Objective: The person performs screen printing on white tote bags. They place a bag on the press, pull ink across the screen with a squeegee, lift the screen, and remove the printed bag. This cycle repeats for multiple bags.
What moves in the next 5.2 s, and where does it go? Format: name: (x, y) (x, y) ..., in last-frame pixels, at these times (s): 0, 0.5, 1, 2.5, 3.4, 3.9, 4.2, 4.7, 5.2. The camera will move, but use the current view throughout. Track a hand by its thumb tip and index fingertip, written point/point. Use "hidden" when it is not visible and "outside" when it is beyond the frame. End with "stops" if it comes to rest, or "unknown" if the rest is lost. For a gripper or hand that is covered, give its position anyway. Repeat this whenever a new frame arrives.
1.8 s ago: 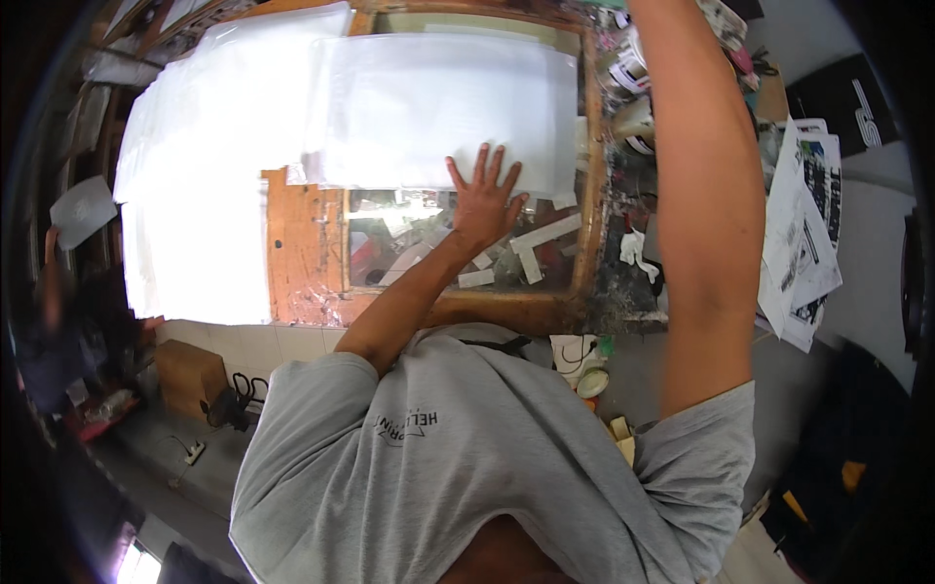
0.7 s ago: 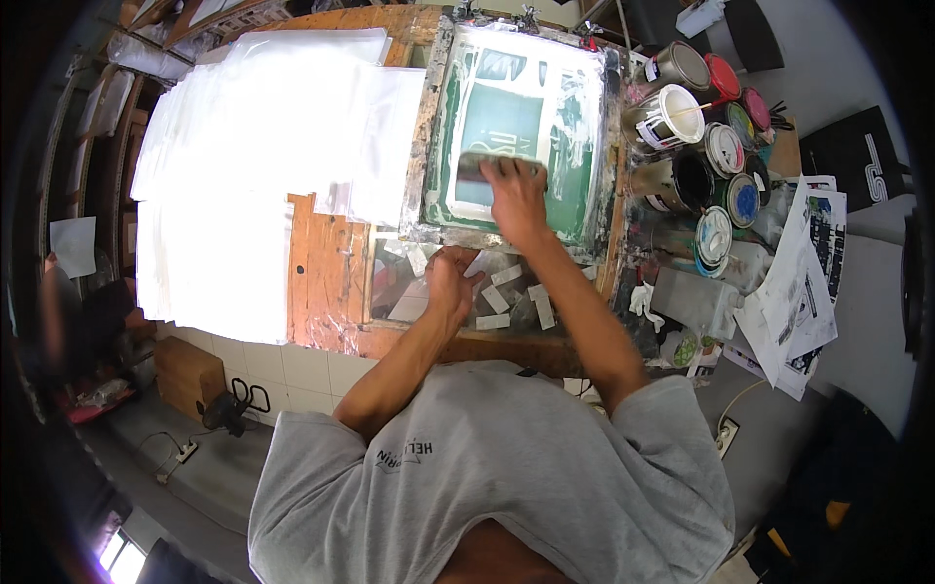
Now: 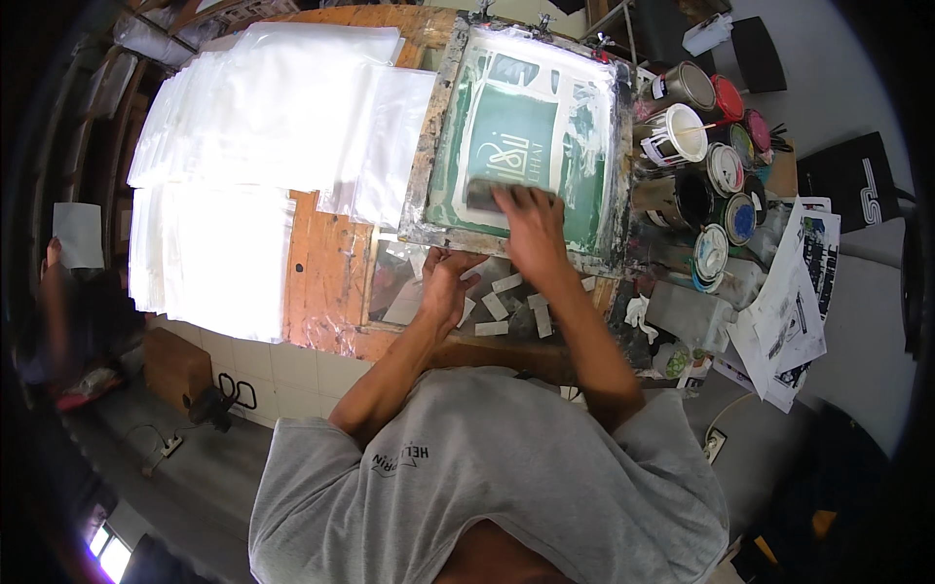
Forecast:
screen printing frame with green mesh: (523, 146) (532, 95) (612, 43) hidden (525, 147) (522, 145) (522, 144) (541, 128) (561, 37)
wooden squeegee: (507, 197) (542, 69) hidden hidden (497, 226) (514, 112) (513, 139) (534, 151) hidden
translucent white plastic bag: (389, 146) (478, 181) (423, 145) (91, 262) stops
translucent white plastic bag: hidden hidden (560, 173) (505, 171) (398, 155) (398, 155) (398, 155) (398, 155) (481, 160)
left hand: (466, 258)/(456, 248) (427, 123)/(438, 124) (303, 128)/(289, 129) (541, 251)/(542, 222) (464, 247)/(468, 246) (464, 259)/(468, 259) (465, 260)/(463, 255) (473, 203)/(477, 187) (372, 152)/(369, 137)
right hand: (519, 227)/(498, 190) (523, 81)/(579, 83) outside outside (504, 249)/(488, 217) (519, 125)/(500, 110) (517, 158)/(503, 134) (516, 163)/(544, 151) outside/(619, 25)

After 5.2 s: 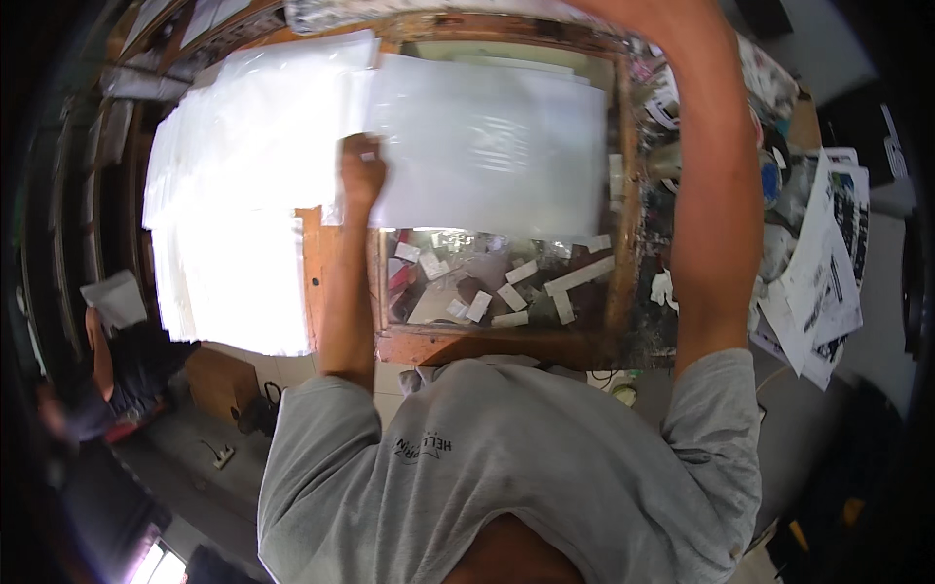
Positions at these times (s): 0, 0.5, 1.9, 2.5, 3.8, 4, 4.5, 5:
screen printing frame with green mesh: (511, 9) (588, 30) hidden (486, 29) (521, 126) (521, 127) (531, 70) (588, 13)
wooden squeegee: hidden hidden hidden hidden (506, 101) (506, 201) (513, 27) hidden
translucent white plastic bag: (482, 146) hidden (114, 251) stops
translucent white plastic bag: hidden (480, 145) (501, 155) (396, 150) (396, 150) (396, 150) (487, 169) (328, 127)
left hand: (373, 153)/(367, 138) (576, 213)/(558, 199) (557, 231)/(549, 193) (556, 229)/(548, 194) (470, 251)/(470, 250) (470, 248)/(468, 242) (397, 136)/(400, 137) (284, 150)/(269, 151)
right hand: outside outside outside outside (514, 120)/(494, 100) (519, 222)/(497, 192) (473, 51)/(540, 42) outside

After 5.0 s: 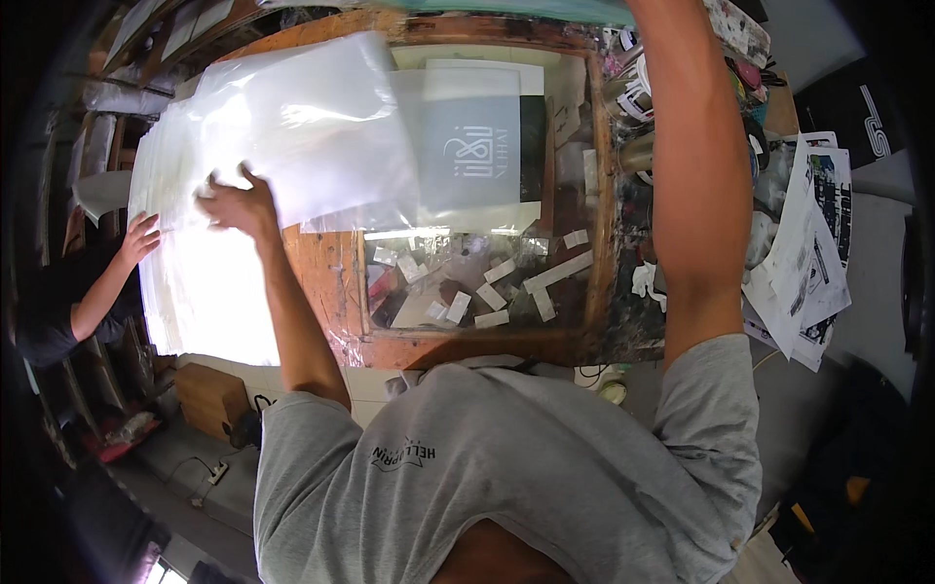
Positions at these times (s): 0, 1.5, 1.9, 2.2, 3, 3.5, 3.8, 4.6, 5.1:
screen printing frame with green mesh: (541, 9) hidden hidden (566, 39) (492, 130) (492, 124) (491, 128) (447, 7) (464, 73)
wooden squeegee: hidden hidden hidden hidden (481, 196) (484, 75) (482, 183) (482, 121) (481, 60)
translucent white plastic bag: (299, 139) (95, 191) (95, 191) (95, 191) (95, 191) (95, 191) (95, 191) (95, 191) hidden
translucent white plastic bag: (460, 153) (487, 156) (478, 160) (473, 160) (375, 157) (375, 157) (375, 157) (478, 151) (252, 134)
left hand: (260, 164)/(245, 166) (536, 224)/(537, 194) (536, 227)/(538, 198) (534, 230)/(537, 204) (445, 248)/(451, 248) (447, 253)/(448, 251) (448, 253)/(444, 243) (369, 156)/(363, 160) (397, 184)/(389, 155)

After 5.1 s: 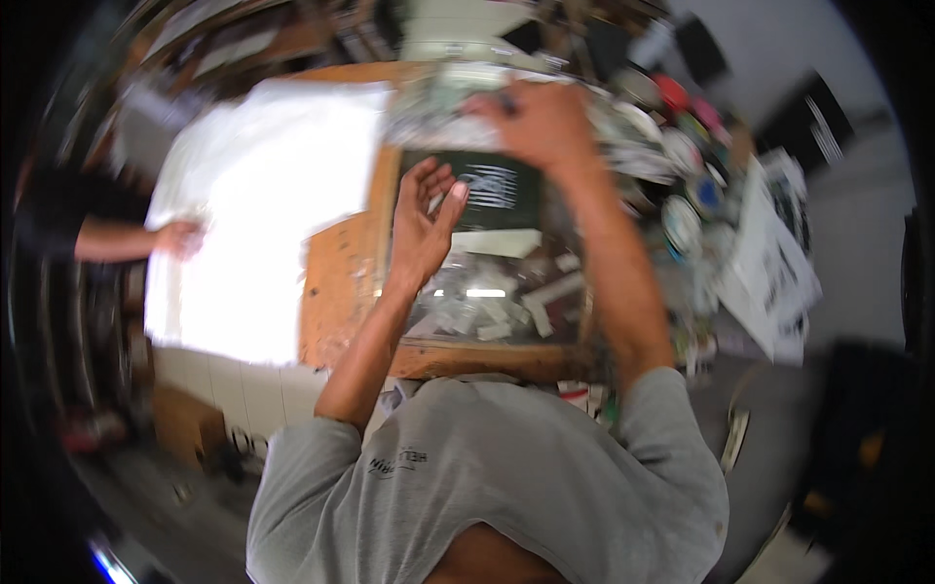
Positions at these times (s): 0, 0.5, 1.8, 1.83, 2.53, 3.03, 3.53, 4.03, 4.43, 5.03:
screen printing frame with green mesh: (504, 105) (506, 167) (498, 172) (498, 171) (498, 176) (498, 174) (498, 172) (502, 173) (500, 169) (511, 169)
wooden squeegee: (511, 102) (491, 239) stops
translucent white plastic bag: (313, 132) (152, 112) (152, 112) (152, 112) hidden hidden hidden hidden hidden hidden
translucent plastic jug: hidden (675, 293) (582, 141) (580, 140) (563, 94) (567, 96) (551, 86) (575, 103) (561, 103) (573, 135)
left hand: (443, 180)/(434, 164) (468, 232)/(473, 234) (483, 245)/(457, 257) (483, 245)/(456, 256) (485, 246)/(463, 260) (488, 245)/(461, 260) (486, 246)/(462, 260) (484, 245)/(463, 256) (478, 246)/(457, 255) (479, 241)/(468, 244)
right hand: (474, 112)/(517, 99) (665, 312)/(699, 335) (562, 141)/(581, 117) (559, 138)/(577, 114) (552, 106)/(552, 78) (562, 108)/(564, 81) (537, 98)/(540, 67) (556, 116)/(564, 91) (542, 118)/(550, 94) (549, 123)/(576, 109)

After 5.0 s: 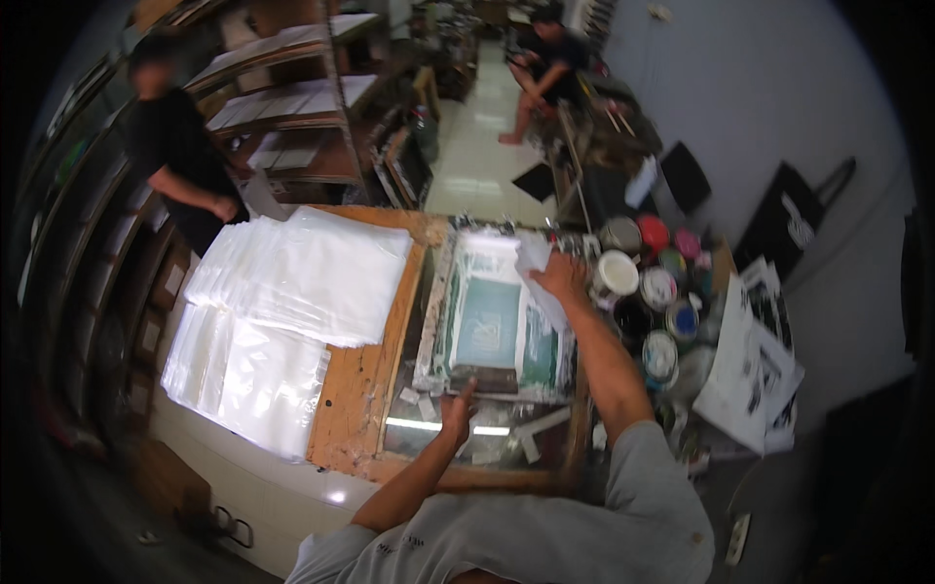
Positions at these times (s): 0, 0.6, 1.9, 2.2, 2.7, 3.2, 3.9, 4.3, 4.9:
wooden squeegee: (484, 380) (484, 380) (488, 299) (495, 244) (498, 246) (512, 247) (530, 255) (495, 248) (480, 268)
translucent plastic jug: (549, 285) (659, 411) (640, 391) stops
left hand: (472, 380)/(463, 384) (459, 373)/(461, 373) (433, 377)/(458, 386) (438, 383)/(460, 391) (440, 387)/(463, 394) (438, 384)/(462, 391) (440, 382)/(460, 388) stops
right hand: (530, 276)/(554, 260) (639, 410)/(667, 413) (497, 311)/(489, 301) (502, 255)/(498, 243) (504, 258)/(500, 247) (519, 258)/(514, 249) (537, 268)/(540, 262) (501, 262)/(504, 257) (493, 274)/(486, 261)

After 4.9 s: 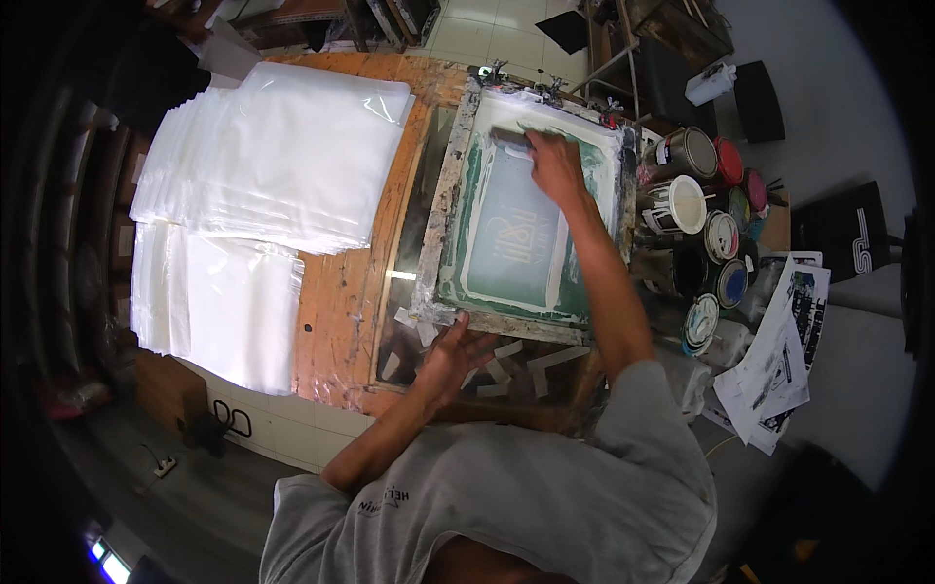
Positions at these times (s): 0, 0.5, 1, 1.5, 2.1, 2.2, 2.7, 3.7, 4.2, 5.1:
screen printing frame with green mesh: (526, 212) (532, 212) (531, 214) (531, 217) (529, 213) (530, 212) (530, 213) (533, 214) (504, 217) (560, 118)
wooden squeegee: (520, 142) (559, 127) (570, 126) (572, 140) (527, 171) (516, 145) (552, 128) (525, 192) (550, 269) hidden
left hand: (461, 315)/(478, 315) (463, 316)/(482, 318) (459, 317)/(477, 317) (463, 313)/(480, 313) (465, 316)/(481, 317) (463, 316)/(479, 317) (464, 318)/(481, 317) (469, 314)/(485, 313) (514, 302)/(526, 290) (295, 199)/(275, 188)
right hand: (536, 154)/(530, 134) (564, 139)/(560, 123) (575, 142)/(573, 128) (562, 161)/(569, 162) (543, 181)/(531, 159) (532, 156)/(518, 136) (560, 141)/(554, 121) (541, 212)/(526, 188) (550, 274)/(574, 268) (690, 145)/(704, 151)

